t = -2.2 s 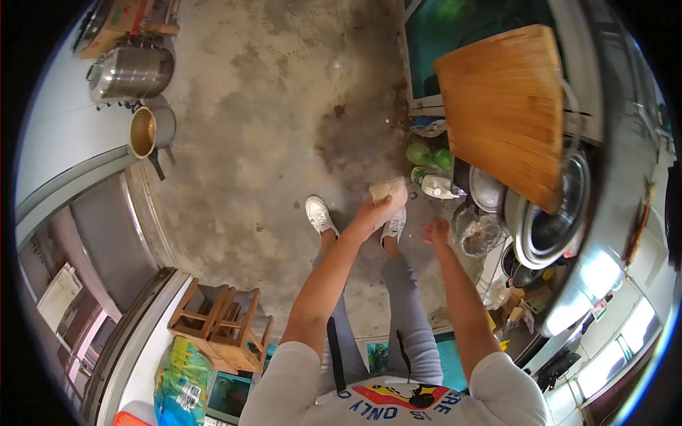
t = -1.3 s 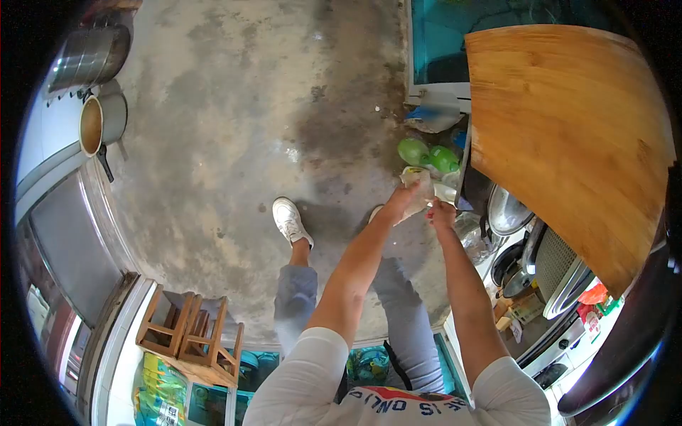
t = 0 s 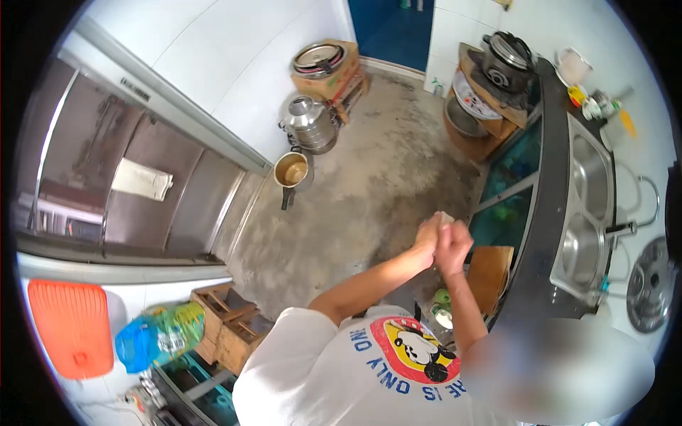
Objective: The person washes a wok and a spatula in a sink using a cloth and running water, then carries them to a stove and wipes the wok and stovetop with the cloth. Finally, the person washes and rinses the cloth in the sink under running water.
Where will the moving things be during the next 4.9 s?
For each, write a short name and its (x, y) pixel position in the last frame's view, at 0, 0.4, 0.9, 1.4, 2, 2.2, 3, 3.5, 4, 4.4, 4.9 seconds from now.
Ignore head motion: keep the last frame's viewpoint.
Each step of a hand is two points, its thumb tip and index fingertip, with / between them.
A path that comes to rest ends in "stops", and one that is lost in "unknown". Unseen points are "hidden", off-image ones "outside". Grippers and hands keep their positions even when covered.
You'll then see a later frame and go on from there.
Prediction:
beige dishcloth: (443, 220) (487, 180) (473, 102) (582, 106) (601, 142) (598, 155) (608, 174) (600, 165) (601, 168) (609, 167) (609, 168)
left hand: (437, 213)/(448, 224) (488, 161)/(494, 173) (470, 86)/(478, 93) (582, 91)/(586, 101) (599, 148)/(599, 154) (601, 156)/(601, 162) (607, 182)/(603, 186) (610, 177)/(606, 184) (612, 168)/(606, 177) (611, 165)/(608, 176) (608, 177)/(606, 185)
right hand: (442, 226)/(445, 232) (493, 161)/(496, 172) (475, 74)/(480, 83) (597, 110)/(594, 109) (598, 135)/(601, 135) (601, 145)/(600, 151) (612, 155)/(610, 164) (617, 164)/(613, 170) (613, 180)/(605, 181) (617, 166)/(618, 176) (607, 144)/(606, 151)

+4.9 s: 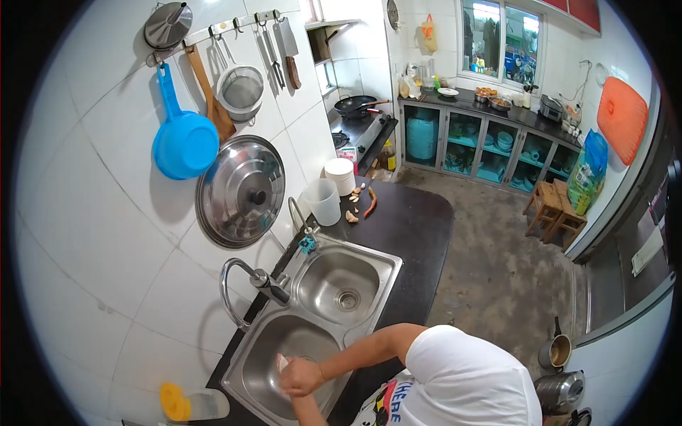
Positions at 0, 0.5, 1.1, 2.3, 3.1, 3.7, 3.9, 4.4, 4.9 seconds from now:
beige dishcloth: (282, 364) (304, 372) (290, 370) (301, 378) (282, 367) (285, 364) (302, 369) (288, 361) (290, 367)
left hand: (279, 357)/(288, 348) (277, 353)/(290, 345) (267, 363)/(276, 354) (288, 360)/(295, 355) (274, 365)/(281, 357) (282, 355)/(289, 348) (286, 352)/(293, 345) (276, 374)/(278, 367) (283, 356)/(285, 350)
right hand: (287, 392)/(290, 385) (273, 359)/(283, 357) (286, 367)/(288, 363) (279, 371)/(286, 367) (285, 397)/(283, 388) (277, 375)/(286, 373) (276, 352)/(287, 353) (289, 352)/(281, 346) (278, 365)/(281, 356)

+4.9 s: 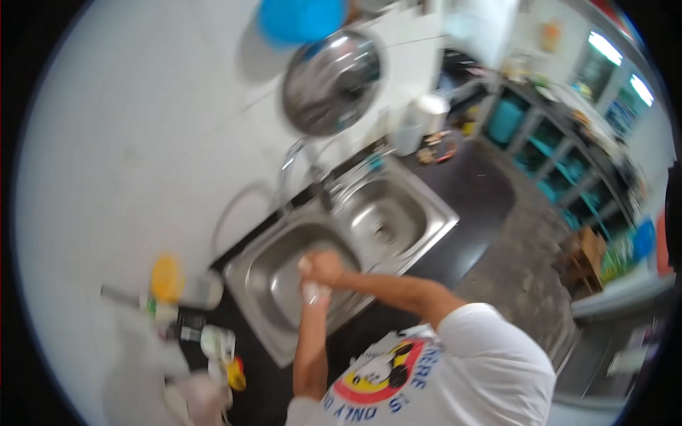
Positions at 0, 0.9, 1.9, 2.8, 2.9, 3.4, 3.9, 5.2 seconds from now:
beige dishcloth: (310, 279) (321, 275) (328, 275) (322, 265) (323, 264) (323, 258) (323, 255) (317, 265)
left hand: (307, 264)/(313, 259) (308, 270)/(311, 268) (318, 260)/(329, 257) (310, 251)/(316, 251) (310, 251)/(316, 251) (311, 245)/(317, 245) (310, 243)/(317, 243) (312, 258)/(319, 253)
right hand: (300, 272)/(307, 264) (316, 246)/(317, 249) (320, 244)/(327, 254) (342, 179)/(349, 186) (345, 183)/(350, 189) (350, 191)/(353, 198) (351, 193)/(354, 199) (305, 254)/(311, 253)

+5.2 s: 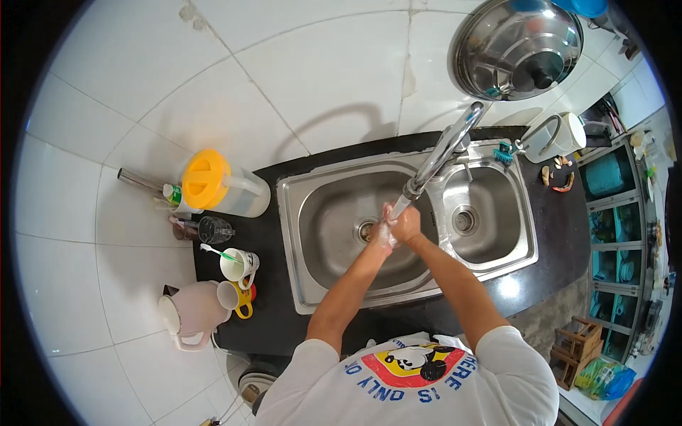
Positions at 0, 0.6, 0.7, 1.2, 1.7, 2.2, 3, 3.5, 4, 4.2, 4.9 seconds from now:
beige dishcloth: (390, 226) (394, 234) (395, 227) (423, 204) (407, 187) (391, 170) (395, 220) (389, 234) (383, 225) (393, 232) (380, 226)
left hand: (387, 213)/(397, 211) (389, 218)/(398, 217) (389, 213)/(398, 212) (405, 200)/(409, 202) (404, 200)/(410, 198) (391, 199)/(395, 199) (374, 209)/(381, 206) (385, 218)/(394, 222) (387, 217)/(397, 223) (384, 212)/(397, 215) (372, 208)/(383, 214)
right hand: (385, 211)/(391, 212) (391, 213)/(397, 212) (400, 205)/(405, 205) (430, 191)/(433, 189) (412, 178)/(414, 184) (387, 179)/(391, 169) (412, 206)/(411, 201) (377, 224)/(384, 221) (369, 229)/(377, 225) (388, 209)/(397, 208) (376, 207)/(384, 211)

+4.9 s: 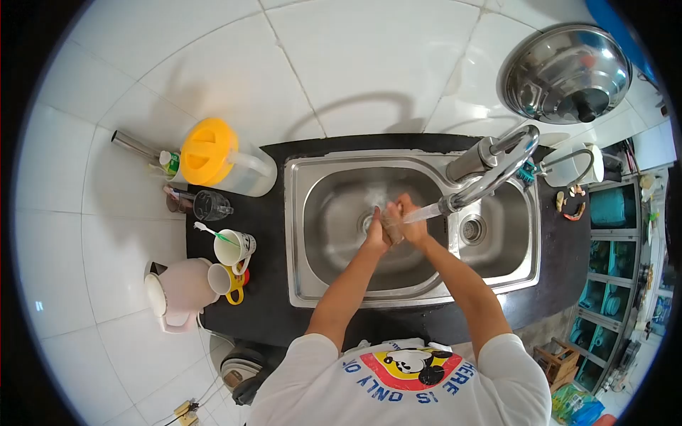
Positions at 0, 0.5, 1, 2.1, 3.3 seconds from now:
beige dishcloth: (391, 225) (405, 226) (420, 226) (397, 216) (394, 220)
left hand: (384, 204)/(395, 213) (395, 208)/(406, 209) (405, 205)/(401, 205) (389, 209)/(405, 214) (389, 212)/(399, 219)
right hand: (391, 206)/(397, 210) (409, 197)/(413, 205) (434, 217)/(434, 216) (389, 230)/(391, 222) (382, 235)/(385, 229)

